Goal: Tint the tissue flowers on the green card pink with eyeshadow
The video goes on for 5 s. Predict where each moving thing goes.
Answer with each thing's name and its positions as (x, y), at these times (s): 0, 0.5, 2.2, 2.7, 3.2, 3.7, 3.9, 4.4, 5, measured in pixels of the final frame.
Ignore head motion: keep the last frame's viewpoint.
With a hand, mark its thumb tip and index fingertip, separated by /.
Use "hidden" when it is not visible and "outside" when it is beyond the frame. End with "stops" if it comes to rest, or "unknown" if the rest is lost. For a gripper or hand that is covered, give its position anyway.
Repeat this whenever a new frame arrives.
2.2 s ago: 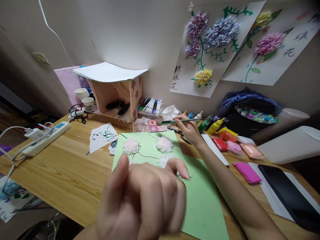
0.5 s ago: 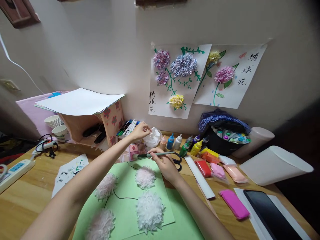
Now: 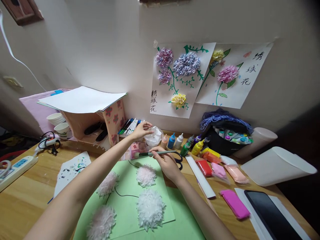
green-handled makeup brush: (155, 153) (154, 154) (154, 155) (143, 150) (144, 149) (153, 147) (158, 155) (152, 183) (158, 180)
right hand: (153, 152)/(149, 153) (153, 152)/(149, 155) (151, 155)/(150, 155) (139, 148)/(142, 153) (140, 147)/(142, 151) (152, 138)/(152, 147) (158, 146)/(158, 155) (148, 186)/(146, 186) (155, 184)/(154, 183)

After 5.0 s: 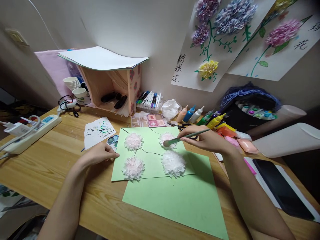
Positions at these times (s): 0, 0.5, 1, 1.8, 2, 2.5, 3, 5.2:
green-handled makeup brush: (185, 137) (197, 131) (195, 125) (171, 119) (169, 121) (172, 118) (189, 127) (193, 129)
left hand: (120, 156)/(111, 160) (119, 155)/(109, 159) (118, 156)/(108, 158) (119, 155)/(109, 159) (119, 155)/(109, 158) (119, 155)/(109, 159) (118, 156)/(109, 159) (116, 125)/(122, 129)
right hand: (183, 139)/(179, 140) (194, 133)/(189, 132) (194, 127)/(188, 126) (170, 121)/(164, 119) (168, 122)/(163, 120) (175, 118)/(170, 118) (189, 124)/(185, 126) (192, 127)/(188, 130)

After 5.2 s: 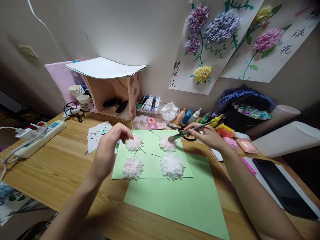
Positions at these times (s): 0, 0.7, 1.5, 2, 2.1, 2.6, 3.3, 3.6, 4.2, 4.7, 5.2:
green-handled makeup brush: (190, 131) (162, 120) (161, 122) (160, 123) (161, 122) (161, 121) (168, 119) (198, 138) (198, 148) (204, 146) (205, 150)
small paint-stained mixing palette: (115, 143) (115, 143) (112, 151) (99, 137) (100, 134) stops
left hand: (117, 128)/(123, 132) (122, 147)/(117, 155) (107, 148)/(105, 151) (94, 130)/(93, 132) (108, 128)/(107, 131) (143, 126)/(143, 125) (143, 125)/(143, 124) (156, 145)/(151, 146) (160, 172)/(153, 177) stops
right hand: (189, 129)/(186, 131) (160, 121)/(157, 122) (158, 122)/(157, 125) (158, 122)/(157, 124) (158, 122)/(157, 124) (159, 122)/(157, 123) (168, 121)/(164, 121) (195, 136)/(189, 138) (194, 150)/(187, 151) (199, 149)/(193, 148) (203, 154)/(195, 154)

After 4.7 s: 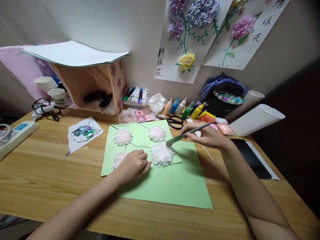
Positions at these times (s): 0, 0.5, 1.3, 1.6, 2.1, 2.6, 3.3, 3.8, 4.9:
green-handled makeup brush: (189, 133) (190, 136) (171, 115) (151, 112) (149, 112) (153, 114) (185, 139) (190, 139) (151, 113)
right hand: (185, 135)/(180, 136) (188, 140)/(181, 141) (171, 116)/(165, 115) (150, 114)/(146, 114) (149, 112)/(148, 115) (151, 112)/(151, 116) (184, 133)/(179, 139) (186, 138)/(183, 142) (149, 113)/(147, 114)

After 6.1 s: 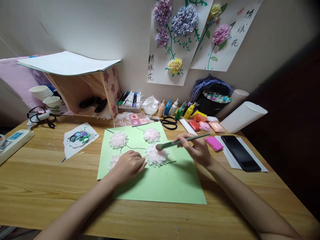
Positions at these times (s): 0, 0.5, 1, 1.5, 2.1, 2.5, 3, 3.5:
green-handled makeup brush: (182, 141) (182, 140) (181, 152) (186, 145) (139, 117) (139, 114) (159, 118) (166, 135)
right hand: (180, 138)/(176, 142) (178, 139)/(175, 144) (178, 149)/(178, 155) (178, 142)/(173, 146) (136, 115)/(136, 118) (137, 112)/(138, 116) (162, 107)/(159, 116) (164, 133)/(163, 136)

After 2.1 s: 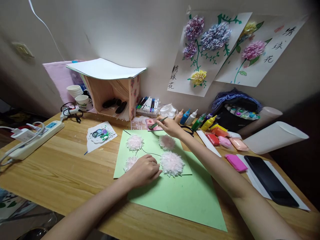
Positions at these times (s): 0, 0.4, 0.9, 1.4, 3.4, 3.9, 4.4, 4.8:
green-handled makeup brush: (158, 123) (160, 120) (179, 126) (187, 144) (202, 138) (195, 138) (186, 121) (162, 124)
right hand: (157, 120)/(156, 123) (158, 117)/(158, 121) (185, 116)/(179, 124) (186, 143)/(183, 145) (202, 134)/(198, 140) (193, 133)/(194, 142) (184, 119)/(181, 122) (161, 123)/(160, 125)

